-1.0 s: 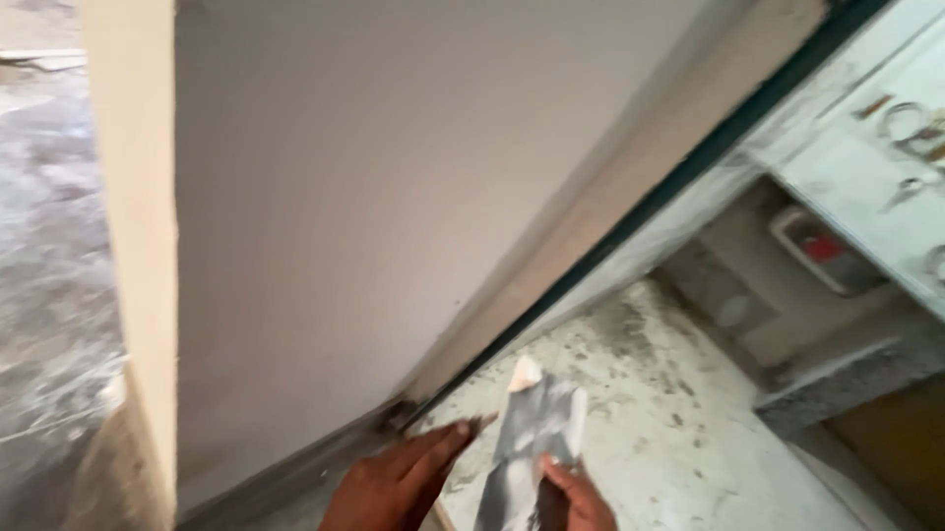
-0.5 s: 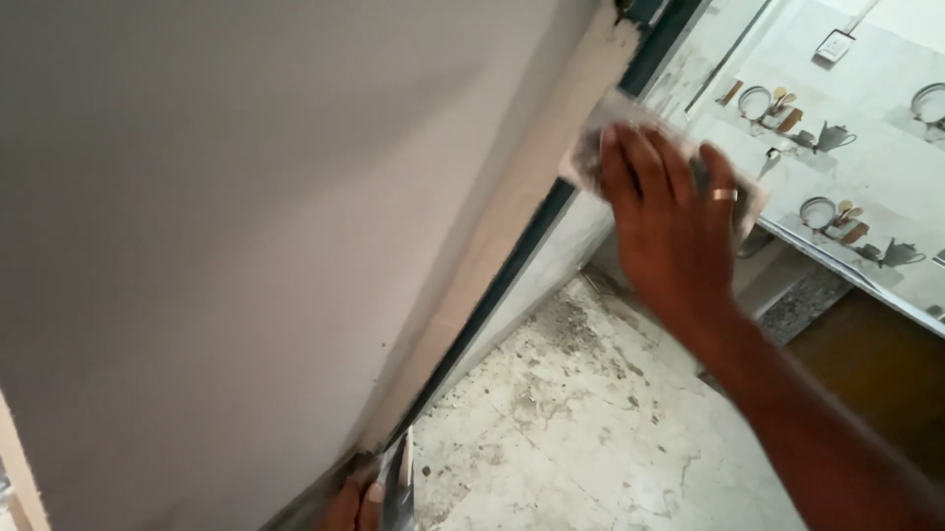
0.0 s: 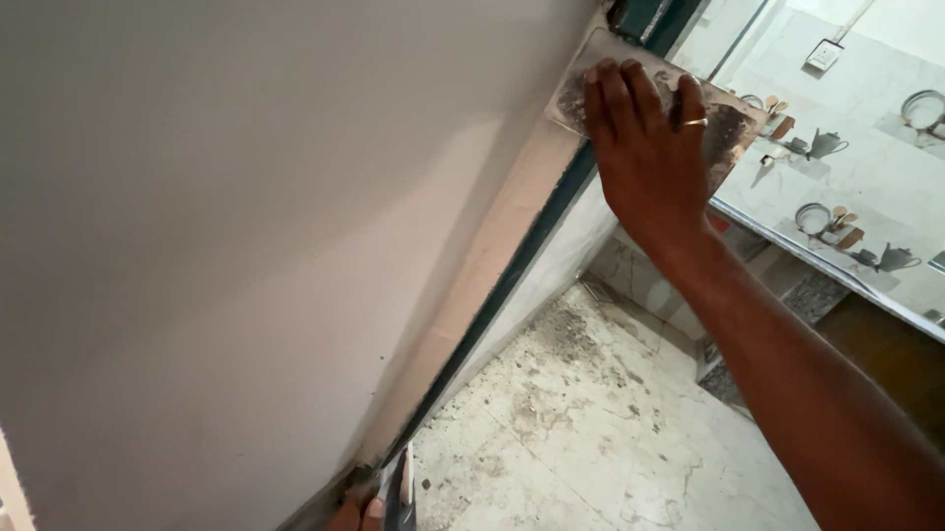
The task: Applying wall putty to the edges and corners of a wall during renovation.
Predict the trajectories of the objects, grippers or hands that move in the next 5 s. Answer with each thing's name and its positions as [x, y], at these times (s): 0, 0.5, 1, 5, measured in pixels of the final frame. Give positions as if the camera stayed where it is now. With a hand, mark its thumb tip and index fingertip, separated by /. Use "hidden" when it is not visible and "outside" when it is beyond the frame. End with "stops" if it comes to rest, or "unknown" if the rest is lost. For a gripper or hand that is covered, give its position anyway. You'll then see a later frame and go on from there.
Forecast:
metal putty blade for spreading: [657, 112] [650, 94] [583, 187] [520, 324]
left hand: [380, 494]/[374, 477] [372, 501]/[368, 485] outside/[364, 522] [370, 522]/[364, 511]
right hand: [614, 127]/[602, 81] [627, 107]/[592, 61] [548, 198]/[525, 161] [478, 329]/[477, 300]

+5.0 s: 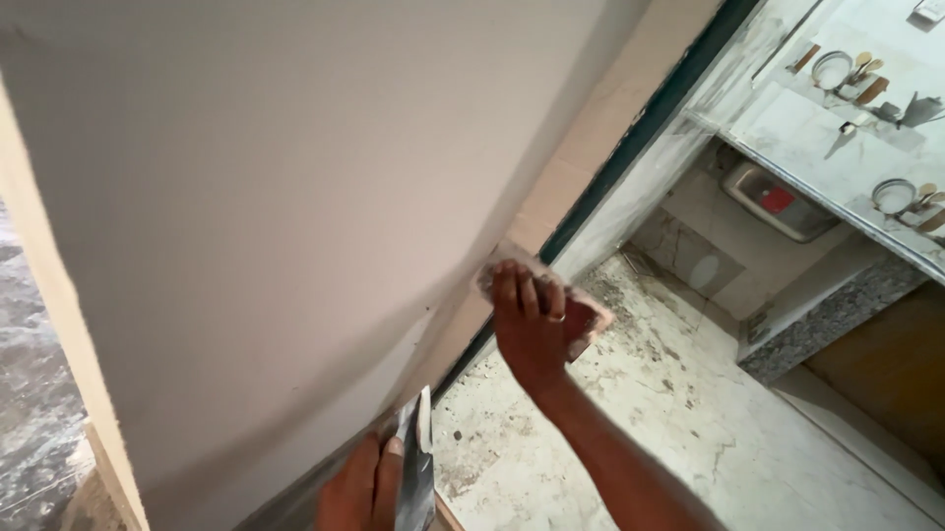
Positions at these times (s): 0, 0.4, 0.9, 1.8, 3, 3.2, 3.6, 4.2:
metal putty blade for spreading: [546, 299] [522, 325] [715, 68] [513, 333] [470, 483] [503, 440] [497, 474] [461, 456]
metal blade loaded with putty: [413, 462] [411, 441] [416, 441] [407, 448] [427, 484] [395, 445] [265, 492] [417, 417]
left hand: [385, 473]/[380, 462] [395, 418]/[393, 403] [381, 430]/[382, 415] [374, 424]/[374, 422] [392, 443]/[415, 446] [378, 465]/[403, 460] [294, 435]/[331, 425] [375, 431]/[375, 396]
right hand: [503, 300]/[506, 271] [506, 351]/[485, 317] [665, 80]/[665, 23] [482, 332]/[481, 306] outside/[474, 518] [539, 479]/[537, 449] [514, 477]/[509, 475] [498, 502]/[481, 487]

